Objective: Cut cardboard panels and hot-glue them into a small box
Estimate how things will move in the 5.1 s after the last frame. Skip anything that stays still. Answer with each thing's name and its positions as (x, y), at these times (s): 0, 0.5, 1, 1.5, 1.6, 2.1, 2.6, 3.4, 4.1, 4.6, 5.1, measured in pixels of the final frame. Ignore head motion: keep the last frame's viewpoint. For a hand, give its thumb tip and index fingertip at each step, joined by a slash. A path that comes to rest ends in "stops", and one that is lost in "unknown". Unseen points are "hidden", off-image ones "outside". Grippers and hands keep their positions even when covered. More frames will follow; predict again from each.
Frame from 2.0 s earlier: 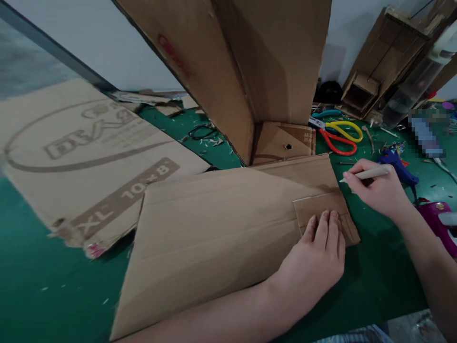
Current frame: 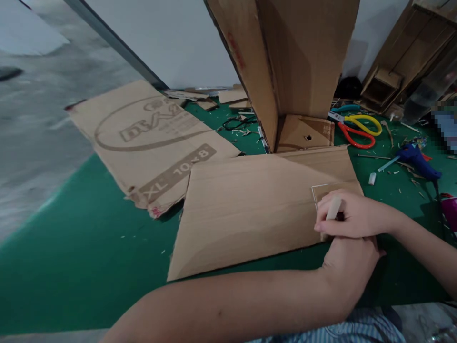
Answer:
white marker pen: (331, 213) (365, 162) (361, 157) (373, 153) (374, 154) (373, 157) (379, 159) (369, 163) (348, 160) (342, 149) (356, 202)
small cardboard template piece: (322, 192) (348, 216) (364, 229) (334, 166) (335, 168) (336, 176) (340, 184) (340, 186) (343, 198) (340, 200) (335, 197)
large plain cardboard sheet: (268, 207) (268, 207) (268, 207) (268, 207) (268, 207) (270, 219) (274, 224) (272, 226) (269, 232) (270, 234) (267, 232)
left hand: (376, 247)/(360, 226) (376, 252)/(375, 227) (378, 264)/(385, 218) (343, 188)/(339, 151) (344, 194)/(342, 154) (349, 196)/(348, 165) (351, 196)/(352, 171) (349, 198)/(351, 174) (350, 209)/(353, 186) (352, 212)/(352, 189) (350, 207)/(354, 180)
right hand: (317, 226)/(326, 232) (351, 160)/(346, 149) (348, 158)/(348, 142) (358, 151)/(359, 143) (358, 153)/(358, 144) (357, 158)/(355, 148) (360, 158)/(356, 151) (355, 164)/(352, 150) (339, 160)/(325, 155) (333, 155)/(327, 138) (341, 239)/(345, 189)

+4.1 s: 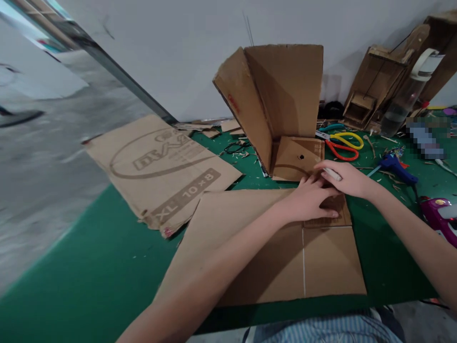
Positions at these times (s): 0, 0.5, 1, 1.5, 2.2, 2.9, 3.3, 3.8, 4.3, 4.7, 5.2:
white marker pen: (331, 173) (325, 165) (340, 210) (347, 215) (371, 183) (305, 188) (303, 191) (301, 189) (302, 166) (320, 163) (340, 162)
small cardboard template piece: (331, 208) (329, 210) (324, 207) (324, 195) (321, 193) (320, 199) (319, 201) (319, 201) (317, 201) (318, 199) (342, 244)
large plain cardboard sheet: (266, 245) (267, 246) (264, 245) (269, 235) stops
left hand: (338, 217)/(340, 196) (339, 220)/(339, 199) (337, 215)/(339, 191) (336, 207)/(337, 182) (349, 217)/(338, 191) (370, 226)/(349, 211) (364, 219)/(352, 210) (364, 220)/(353, 209) (371, 224)/(341, 193) (369, 223)/(341, 191) (361, 264)/(355, 219)
right hand: (323, 174)/(312, 171) (318, 170)/(312, 157) (330, 246)/(329, 199) (334, 246)/(338, 203) (360, 185)/(360, 172) (290, 192)/(303, 200) (288, 198)/(306, 201) (288, 199)/(306, 196) (288, 166)/(301, 173) (309, 158)/(308, 165) (332, 164)/(328, 152)

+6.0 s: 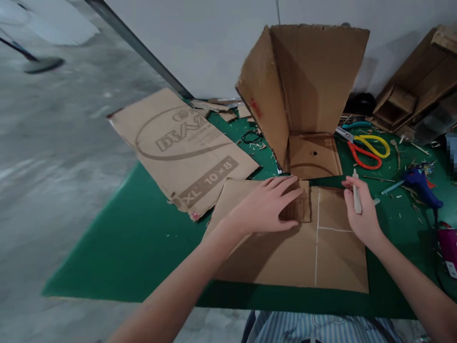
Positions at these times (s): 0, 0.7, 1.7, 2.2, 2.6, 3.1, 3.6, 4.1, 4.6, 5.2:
white marker pen: (356, 193) (357, 186) (365, 195) (350, 261) (315, 253) (310, 251) (337, 244) (358, 241) (359, 240) (360, 237)
small cardboard template piece: (292, 202) (313, 206) (317, 206) (311, 206) (312, 206) (312, 207) (314, 206) (314, 206) (314, 206) (271, 208)
large plain cardboard sheet: (284, 234) (304, 236) stops
left hand: (295, 222)/(301, 190) (319, 229)/(320, 196) (322, 229)/(320, 199) (320, 218)/(322, 195) (320, 218)/(327, 191) (318, 215)/(327, 191) (319, 217)/(327, 191) (321, 218)/(327, 191) (320, 218)/(327, 191) (277, 218)/(288, 191)
right hand: (346, 192)/(343, 180) (348, 189)/(344, 179) (351, 201)/(346, 186) (341, 262)/(330, 258) (308, 254)/(300, 249) (303, 247)/(295, 245) (330, 241)/(324, 241) (350, 238)/(346, 236) (349, 238)/(344, 235) (350, 237)/(344, 232)

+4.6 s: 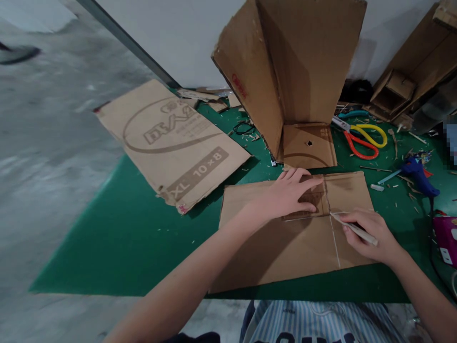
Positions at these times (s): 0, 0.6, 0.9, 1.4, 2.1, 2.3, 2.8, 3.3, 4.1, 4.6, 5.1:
white marker pen: (355, 230) (356, 226) (342, 222) (306, 190) (298, 187) (297, 189) (297, 198) (297, 236) (306, 242) (342, 211) (342, 211)
small cardboard template piece: (309, 197) (265, 199) (266, 202) (265, 203) (264, 203) (265, 203) (267, 204) (267, 206) (265, 208) (297, 246) (311, 244)
left hand: (316, 209)/(323, 182) (271, 209)/(282, 182) (269, 221)/(282, 186) (269, 222)/(279, 187) (270, 222)/(281, 187) (269, 222)/(282, 188) (268, 220)/(283, 189) (267, 219)/(283, 188) (266, 226)/(279, 192) (305, 277)/(308, 238) (327, 281)/(328, 243)
right hand: (345, 228)/(340, 225) (346, 227)/(339, 222) (333, 223)/(326, 217) (301, 194)/(293, 190) (294, 191)/(287, 187) (293, 192)/(286, 187) (291, 200)/(285, 198) (294, 232)/(287, 228) (304, 242)/(290, 230) (333, 212)/(328, 204) (336, 210)/(330, 203)

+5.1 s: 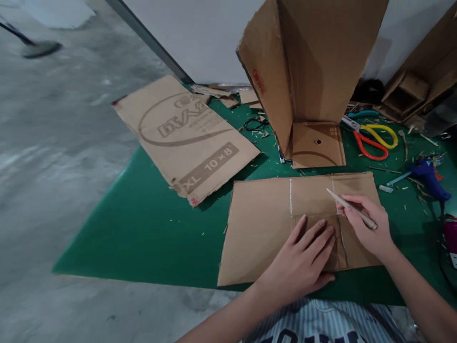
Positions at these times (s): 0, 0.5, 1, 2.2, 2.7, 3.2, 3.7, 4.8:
white marker pen: (352, 210) (350, 211) (346, 216) (311, 222) (320, 211) (353, 198) (323, 221) (304, 219)
left hand: (335, 278)/(336, 241) (335, 277)/(337, 243) (334, 278)/(336, 243) (337, 267)/(336, 252) (339, 269)/(338, 248) (342, 273)/(339, 245) (350, 267)/(342, 243) (347, 261)/(348, 239)
right hand: (346, 209)/(340, 201) (343, 211)/(337, 204) (338, 216)/(333, 209) (302, 222)/(300, 226) (312, 209)/(308, 210) (348, 193)/(345, 191) (305, 221)/(310, 223) (286, 220)/(302, 225)

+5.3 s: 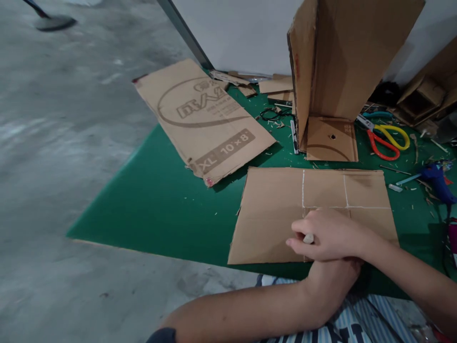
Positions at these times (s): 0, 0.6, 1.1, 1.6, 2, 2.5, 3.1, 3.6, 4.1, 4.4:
white marker pen: (308, 238) (311, 251) (317, 204) (313, 216) (318, 204) (328, 213) (404, 183) (407, 183) (374, 184) (367, 187)
small cardboard template piece: (328, 227) (327, 224) (328, 236) (327, 239) (327, 236) (326, 239) (245, 131) (251, 134) stops
small translucent pen cap: (396, 188) (396, 188) (396, 188) (396, 188) (396, 188) (396, 188) hidden hidden (342, 169) (336, 169)
left hand: (344, 253)/(352, 236) (339, 258)/(351, 244) (357, 253)/(355, 233) (356, 255)/(357, 236) (357, 254)/(355, 234) (353, 264)/(352, 245) (243, 169)/(255, 150) (346, 194)/(349, 184) (353, 169)/(349, 166) (348, 171)/(345, 167)
right hand: (289, 243)/(311, 245) (289, 266)/(308, 258) (299, 202)/(313, 210) (299, 218)/(315, 222) (304, 200)/(318, 206) (310, 213)/(314, 219) (395, 189)/(388, 178) (390, 187)/(386, 178) (387, 192)/(374, 170) (378, 196)/(362, 180)

